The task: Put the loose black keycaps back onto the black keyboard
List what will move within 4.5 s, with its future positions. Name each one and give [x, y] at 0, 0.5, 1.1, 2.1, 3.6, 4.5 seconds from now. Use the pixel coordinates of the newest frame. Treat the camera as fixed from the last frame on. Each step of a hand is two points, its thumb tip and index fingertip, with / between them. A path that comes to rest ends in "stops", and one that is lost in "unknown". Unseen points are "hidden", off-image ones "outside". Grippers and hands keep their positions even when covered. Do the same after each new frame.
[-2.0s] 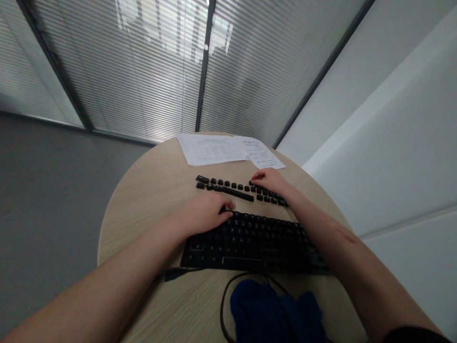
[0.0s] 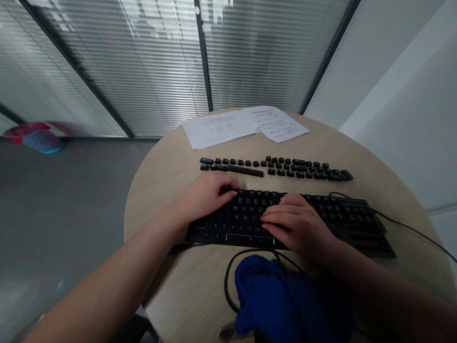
small black keycap: [268, 158] [268, 158] [268, 158] [268, 158] [276, 140] [273, 213]
left hand: [235, 192]/[238, 191] [235, 193]/[238, 192] [240, 194]/[243, 192] [266, 215]/[263, 193] [194, 214]/[212, 191] [223, 191]/[227, 180]
right hand: [265, 222]/[262, 223] [268, 223]/[261, 224] [287, 209]/[274, 203] [270, 155]/[271, 153] [278, 144]/[276, 139] [275, 221]/[270, 220]

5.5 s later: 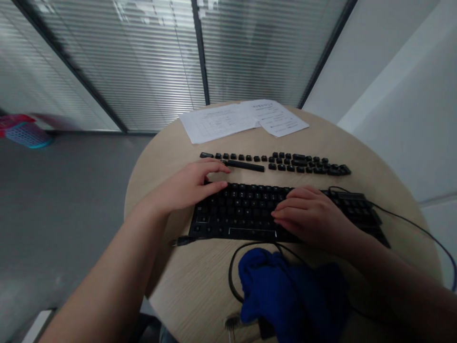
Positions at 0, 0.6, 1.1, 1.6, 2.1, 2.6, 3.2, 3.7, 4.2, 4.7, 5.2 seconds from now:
small black keycap: [275, 154] [275, 154] [275, 154] [275, 154] [275, 154] [275, 154] [272, 153] [290, 189] [280, 211] stops
left hand: [229, 182]/[233, 174] [227, 182]/[231, 171] [227, 182]/[230, 172] [229, 183]/[232, 173] [234, 189]/[238, 183] [234, 191]/[241, 187] [236, 192]/[241, 188] [235, 192]/[241, 187] stops
right hand: [278, 218]/[277, 221] [279, 214]/[281, 220] [276, 215]/[275, 219] [284, 222]/[272, 216] [308, 181]/[296, 180] [279, 151]/[277, 151] [273, 151]/[270, 149] [292, 186]/[289, 182] [281, 215]/[280, 215] [282, 216]/[282, 218] [283, 216]/[283, 220]

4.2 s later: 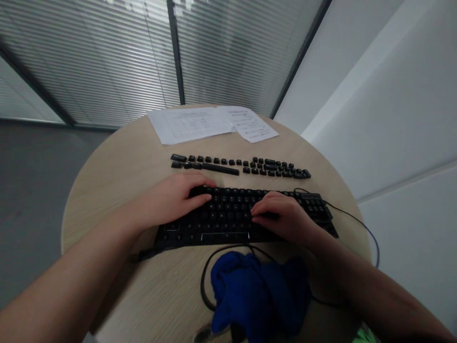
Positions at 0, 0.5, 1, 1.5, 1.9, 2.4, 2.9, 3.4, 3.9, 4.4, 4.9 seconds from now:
small black keycap: [255, 159] [255, 159] [255, 159] [255, 159] [255, 159] [255, 159] [255, 160] [273, 198] [261, 214] stops
right hand: [254, 219]/[253, 219] [255, 220]/[255, 222] [255, 220]/[256, 224] [255, 222]/[255, 223] [270, 196]/[266, 198] [262, 159]/[259, 159] [257, 159]/[254, 159] [274, 198]/[272, 200] [266, 218]/[263, 224] stops

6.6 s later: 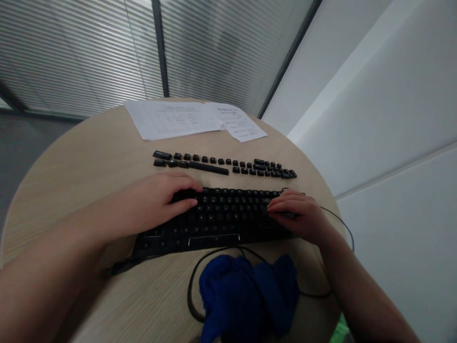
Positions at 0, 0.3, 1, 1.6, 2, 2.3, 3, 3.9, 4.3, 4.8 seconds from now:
small black keycap: [269, 210] [261, 213] [260, 214] [259, 217] hidden hidden hidden hidden hidden hidden
wide black keycap: [260, 162] [260, 162] [260, 162] [260, 162] [260, 162] [260, 162] [258, 154] [270, 212] stops
left hand: [198, 201]/[203, 194] [196, 201]/[201, 193] [196, 202]/[201, 195] [193, 198]/[201, 193] [196, 200]/[202, 192] [193, 200]/[201, 195] [194, 200]/[201, 196] [191, 194]/[197, 190] stops
right hand: [271, 215]/[268, 217] [264, 218]/[260, 221] [264, 218]/[259, 221] [263, 221]/[260, 223] [274, 180]/[270, 180] [264, 160]/[263, 158] [257, 156]/[256, 156] [273, 217]/[267, 214] stops

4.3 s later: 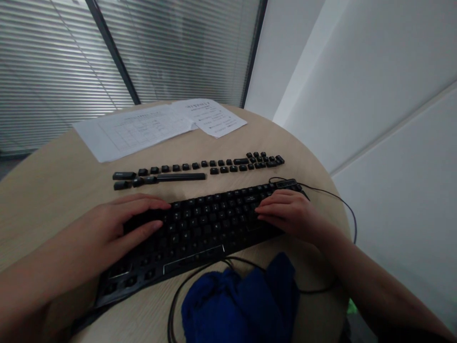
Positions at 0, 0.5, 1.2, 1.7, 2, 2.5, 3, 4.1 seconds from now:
left hand: [156, 219]/[169, 210] [158, 221]/[169, 212] [158, 220]/[170, 210] [158, 220]/[170, 211] [158, 223]/[169, 212] [159, 221]/[170, 210] [159, 222]/[170, 210] [234, 237]/[248, 222]
right hand: [260, 216]/[256, 215] [259, 218]/[255, 218] [263, 217]/[254, 217] [261, 218]/[254, 219] [259, 221]/[255, 222] [267, 211]/[261, 212] [266, 216]/[263, 211] [270, 213]/[265, 213]

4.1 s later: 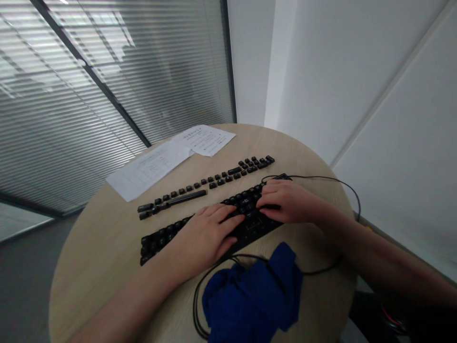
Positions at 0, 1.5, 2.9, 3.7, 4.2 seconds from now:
small black keycap: [241, 163] [241, 163] [272, 175] [290, 188] [287, 193]
left hand: [234, 237]/[244, 222] [252, 246]/[251, 218] [223, 229]/[225, 218] [222, 230]/[225, 208] [223, 231]/[226, 208]
right hand: [263, 210]/[260, 211] [242, 159]/[241, 157] [272, 176]/[273, 169] [292, 193]/[289, 183] [289, 195]/[287, 193]

